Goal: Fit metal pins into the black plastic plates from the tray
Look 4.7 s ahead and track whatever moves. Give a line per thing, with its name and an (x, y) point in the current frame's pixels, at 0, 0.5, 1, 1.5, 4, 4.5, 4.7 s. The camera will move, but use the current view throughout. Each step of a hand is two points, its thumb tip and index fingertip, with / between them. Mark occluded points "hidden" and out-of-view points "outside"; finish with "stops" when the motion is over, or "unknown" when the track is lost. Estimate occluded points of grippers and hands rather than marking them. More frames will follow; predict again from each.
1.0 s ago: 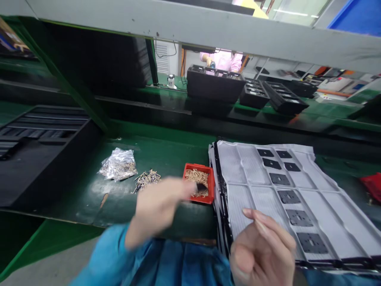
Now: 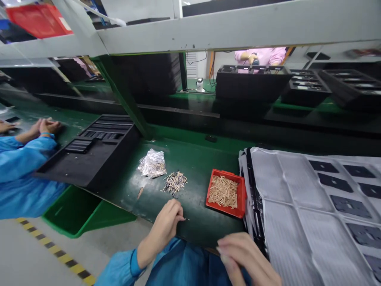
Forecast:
black plastic plate: (335, 183) (335, 183) (335, 183) (335, 183) (295, 202) (235, 223) (235, 224)
small metal pin: (185, 219) (209, 222) (211, 222) (209, 219) hidden (261, 229) (259, 228)
left hand: (179, 211)/(181, 220) (198, 207)/(203, 219) (202, 210)/(206, 220) (201, 210)/(207, 220) (304, 218)/(304, 193) (235, 229)/(246, 222) (235, 229)/(246, 225)
right hand: (222, 251)/(218, 254) (218, 232)/(213, 235) (217, 230)/(213, 235) (213, 222)/(208, 228) unknown

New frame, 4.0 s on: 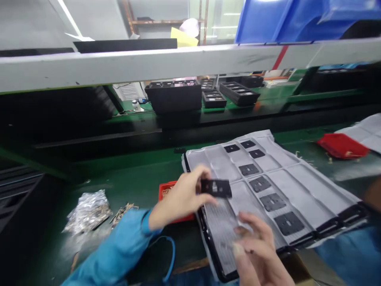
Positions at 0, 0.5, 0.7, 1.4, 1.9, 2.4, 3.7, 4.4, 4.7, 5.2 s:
black plastic plate: (215, 188) (170, 236) (169, 236) (168, 240) (173, 239) (171, 247) (161, 263) outside outside (165, 282)
left hand: (220, 199)/(213, 181) (170, 244)/(173, 233) (169, 245)/(172, 236) (164, 248)/(170, 235) (157, 237)/(170, 239) (151, 240)/(165, 247) (150, 263)/(156, 264) outside outside outside

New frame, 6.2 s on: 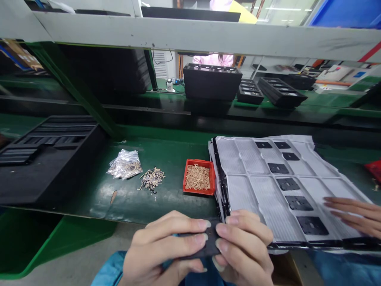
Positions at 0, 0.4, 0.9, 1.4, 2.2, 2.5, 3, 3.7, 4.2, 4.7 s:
black plastic plate: (201, 239) (220, 232) hidden hidden hidden hidden hidden hidden hidden hidden
black plastic plate: (278, 168) (278, 168) (278, 168) (278, 168) (278, 168) (278, 168) (278, 168) (278, 168) (278, 168) (277, 153)
small metal pin: hidden hidden hidden hidden (151, 182) (166, 187) (169, 190) (162, 180) hidden hidden
left hand: (204, 262)/(212, 244) (205, 216)/(212, 216) (180, 127)/(178, 123) (146, 177)/(142, 173) (147, 174)/(150, 174) (166, 181)/(169, 184) (168, 184)/(163, 182) (153, 176)/(155, 177) (237, 163)/(236, 161) (277, 156)/(273, 152)
right hand: (201, 236)/(210, 241) (227, 223)/(226, 228) unknown

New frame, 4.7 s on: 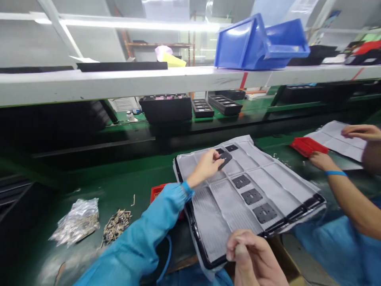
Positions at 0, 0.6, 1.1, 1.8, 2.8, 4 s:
black plastic plate: (224, 160) (166, 241) (165, 241) (166, 240) (161, 248) outside
left hand: (222, 164)/(220, 160) (162, 234)/(171, 225) (161, 233)/(170, 221) (146, 219)/(155, 239) (150, 227)/(148, 256) outside

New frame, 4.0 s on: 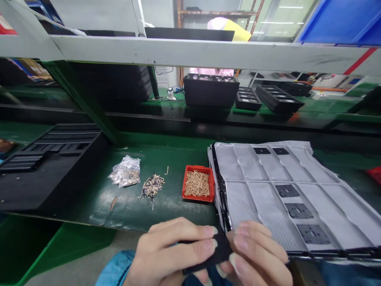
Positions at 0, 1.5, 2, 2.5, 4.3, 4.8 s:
black plastic plate: (208, 249) (211, 214) hidden hidden hidden hidden
small metal pin: hidden hidden hidden hidden (189, 221) (200, 213)
left hand: (207, 264)/(221, 249) (204, 172)/(204, 161) (190, 140)/(189, 136) (173, 169)/(173, 169) (190, 225)/(185, 178) (304, 197)/(294, 184)
right hand: (233, 251)/(228, 261) (226, 217)/(223, 216) unknown

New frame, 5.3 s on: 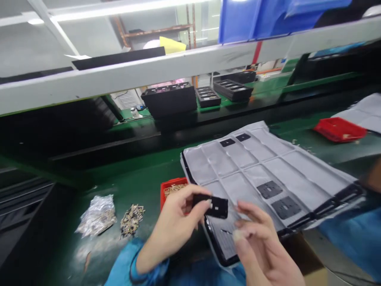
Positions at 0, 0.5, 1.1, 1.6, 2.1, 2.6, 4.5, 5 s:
black plastic plate: (211, 206) (167, 230) (166, 228) (166, 234) (164, 241) (169, 242) (145, 154) (151, 158)
small metal pin: (175, 230) (184, 217) (180, 218) hidden hidden hidden hidden hidden
left hand: (212, 198)/(214, 195) (169, 229)/(175, 222) (166, 228)/(171, 222) (157, 222)/(165, 229) (157, 225)/(159, 228) (153, 230)/(164, 244) (154, 148)/(151, 145) (124, 244)/(121, 242)

